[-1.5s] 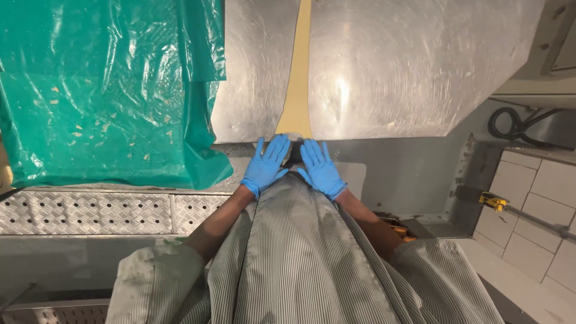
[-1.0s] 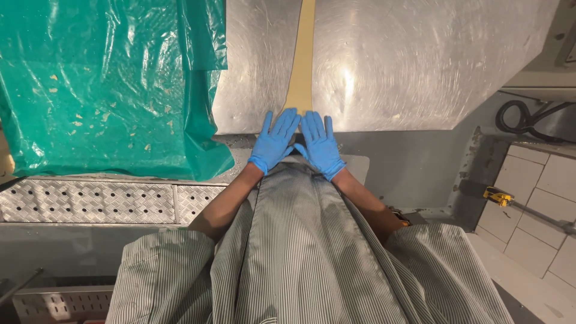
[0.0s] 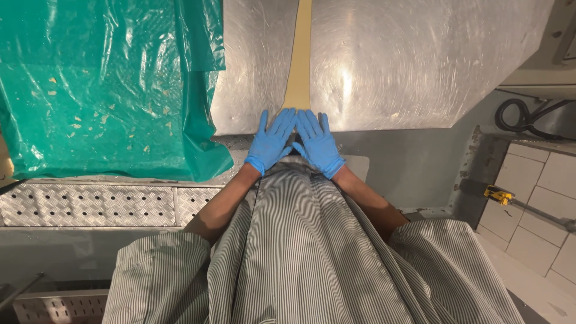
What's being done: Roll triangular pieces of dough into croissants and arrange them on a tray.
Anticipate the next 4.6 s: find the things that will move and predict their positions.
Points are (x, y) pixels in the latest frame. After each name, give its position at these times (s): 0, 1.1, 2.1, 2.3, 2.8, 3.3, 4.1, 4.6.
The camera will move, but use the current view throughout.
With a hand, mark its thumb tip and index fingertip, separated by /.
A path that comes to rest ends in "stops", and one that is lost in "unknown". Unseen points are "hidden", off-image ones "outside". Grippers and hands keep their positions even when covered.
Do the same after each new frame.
dough triangle / croissant: (300, 77) (297, 78) (294, 78) (293, 78) (292, 74) (287, 68) (297, 87) (292, 91)
left hand: (292, 149)/(295, 114) (290, 121)/(293, 104) (282, 110)/(288, 101) (285, 112)/(289, 100) (285, 107)/(289, 95) (286, 103)/(295, 80) (289, 99)/(293, 73) (276, 107)/(285, 79)
right hand: (294, 144)/(298, 118) (297, 120)/(297, 110) (295, 115)/(297, 101) (295, 113)/(297, 101) (295, 111)/(296, 94) (291, 104)/(293, 85) (305, 101)/(305, 88) (298, 104)/(304, 97)

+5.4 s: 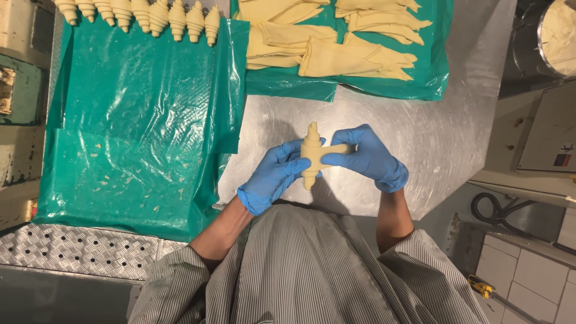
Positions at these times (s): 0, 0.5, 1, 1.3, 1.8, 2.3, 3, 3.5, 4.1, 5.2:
dough triangle / croissant: (312, 155) (315, 154) (319, 151) (319, 151) (316, 154) (317, 145) (307, 136) (257, 116) (196, 38) hidden
left hand: (305, 162)/(314, 143) (308, 161)/(316, 142) (305, 159)/(313, 140) (306, 158)/(314, 141) (312, 162)/(319, 138) (307, 158)/(313, 136) (298, 150)/(300, 128) (248, 115)/(253, 107) (203, 49)/(189, 35) (57, 1)/outside
right hand: (325, 159)/(333, 158) (327, 158)/(335, 156) (331, 160)/(338, 158) (331, 158)/(339, 157) (327, 159)/(332, 155) (329, 156)/(334, 153) (319, 142)/(322, 137) (281, 123)/(277, 122) (299, 117)/(293, 117) (309, 116)/(302, 119)

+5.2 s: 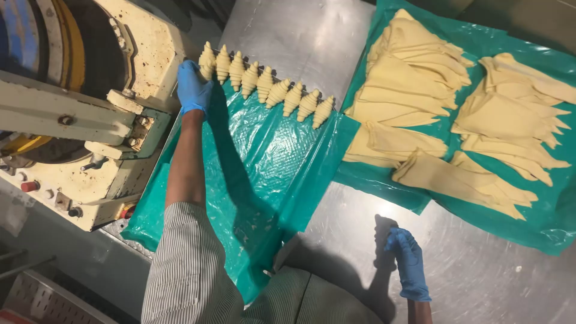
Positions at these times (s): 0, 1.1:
left hand: (212, 83)/(197, 70) (315, 144)/(310, 128)
right hand: (400, 236)/(391, 234) (398, 219)/(394, 215)

